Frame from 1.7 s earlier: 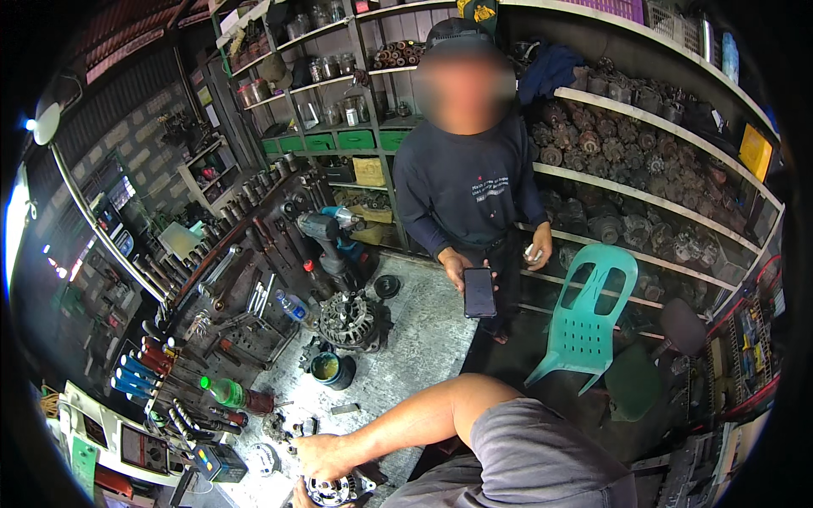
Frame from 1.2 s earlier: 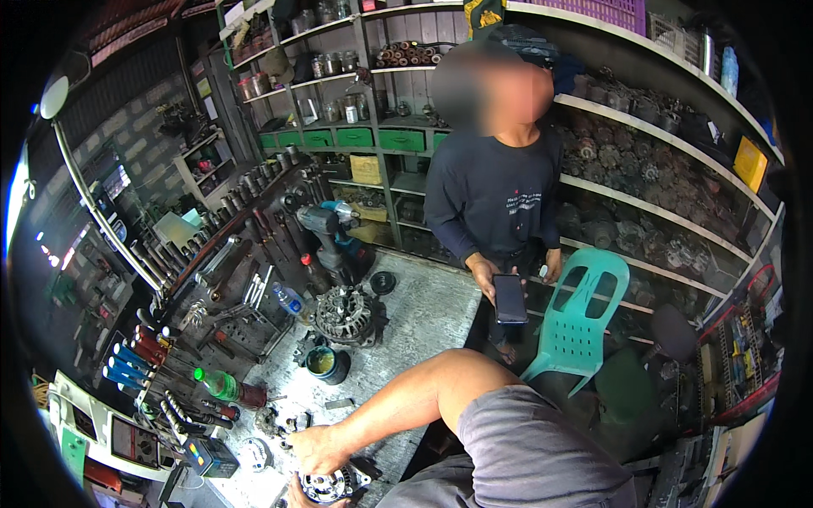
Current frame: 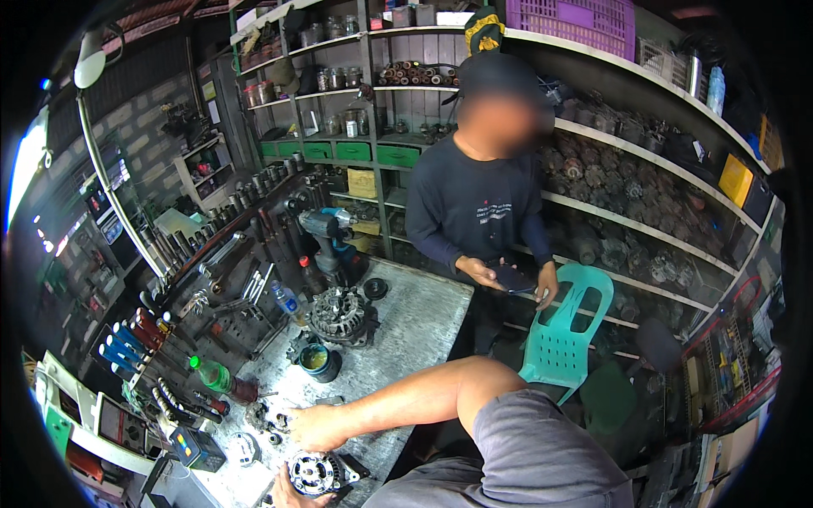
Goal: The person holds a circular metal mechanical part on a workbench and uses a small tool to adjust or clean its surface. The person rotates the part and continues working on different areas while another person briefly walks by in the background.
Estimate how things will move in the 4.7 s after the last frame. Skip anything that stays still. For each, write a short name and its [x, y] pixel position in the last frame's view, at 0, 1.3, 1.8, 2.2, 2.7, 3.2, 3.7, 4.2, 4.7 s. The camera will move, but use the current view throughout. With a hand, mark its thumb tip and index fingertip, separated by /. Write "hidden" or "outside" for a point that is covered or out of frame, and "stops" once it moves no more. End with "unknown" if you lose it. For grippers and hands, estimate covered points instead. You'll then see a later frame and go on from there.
Y-shaped metal socket wrench: [285, 423] [310, 440] [307, 441] [309, 444] [313, 440] [317, 429] [292, 425] [300, 430] [310, 434]
left hand: [334, 493]/[293, 463] [349, 489]/[292, 467] [346, 493]/[290, 463] [347, 492]/[290, 463] [350, 490]/[293, 465] [332, 498]/[281, 461] [347, 491]/[289, 455] [334, 497]/[298, 448] [331, 496]/[301, 446]

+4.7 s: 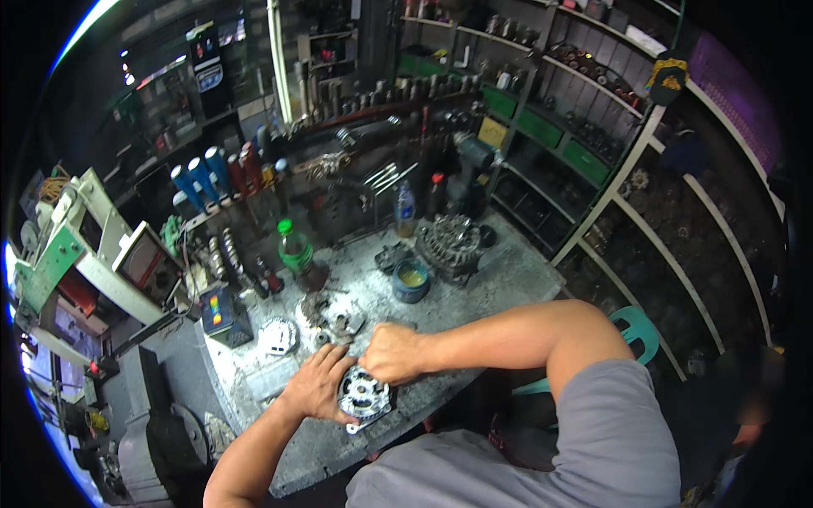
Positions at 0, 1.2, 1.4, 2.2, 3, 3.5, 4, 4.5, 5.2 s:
round silver alternator housing: [365, 395] [361, 391] [365, 390] [361, 390] [361, 390] [367, 390] [370, 389] [368, 389] [345, 388]
Y-shaped metal socket wrench: [371, 349] [410, 334] [415, 353] [417, 361] [384, 321] [368, 336] [377, 349] [375, 351] [436, 362]
left hand: [355, 421]/[353, 358] [337, 398]/[322, 372] [347, 376]/[345, 366] [343, 374]/[343, 369] [371, 425]/[325, 371] [376, 424]/[336, 368] [377, 423]/[339, 367] [376, 421]/[335, 369] [360, 473]/[319, 459]
right hand: [375, 373]/[379, 364] [411, 340]/[413, 337] [414, 352]/[414, 351] [417, 367]/[410, 358] [385, 349]/[382, 350] [386, 363]/[387, 360] [387, 374]/[391, 366] [380, 373]/[384, 367] [437, 372]/[429, 348]

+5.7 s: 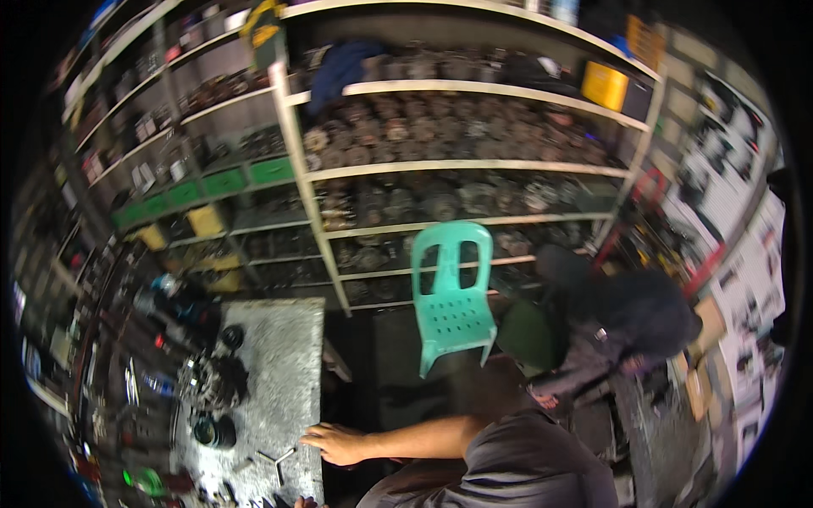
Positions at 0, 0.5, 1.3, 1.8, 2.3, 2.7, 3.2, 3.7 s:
left hand: [326, 506]/[302, 496] [379, 467]/[374, 451] [461, 400]/[454, 386] [450, 313]/[442, 306] [498, 282]/[495, 276] [591, 329]/[591, 323] [629, 358]/[630, 354] [640, 368]/[640, 368]
right hand: [325, 454]/[301, 439] [482, 472]/[486, 459] [526, 427]/[523, 427] [508, 360]/[507, 356] [510, 347]/[511, 348] [526, 393]/[527, 398] [535, 419]/[534, 424] [541, 394]/[538, 402]

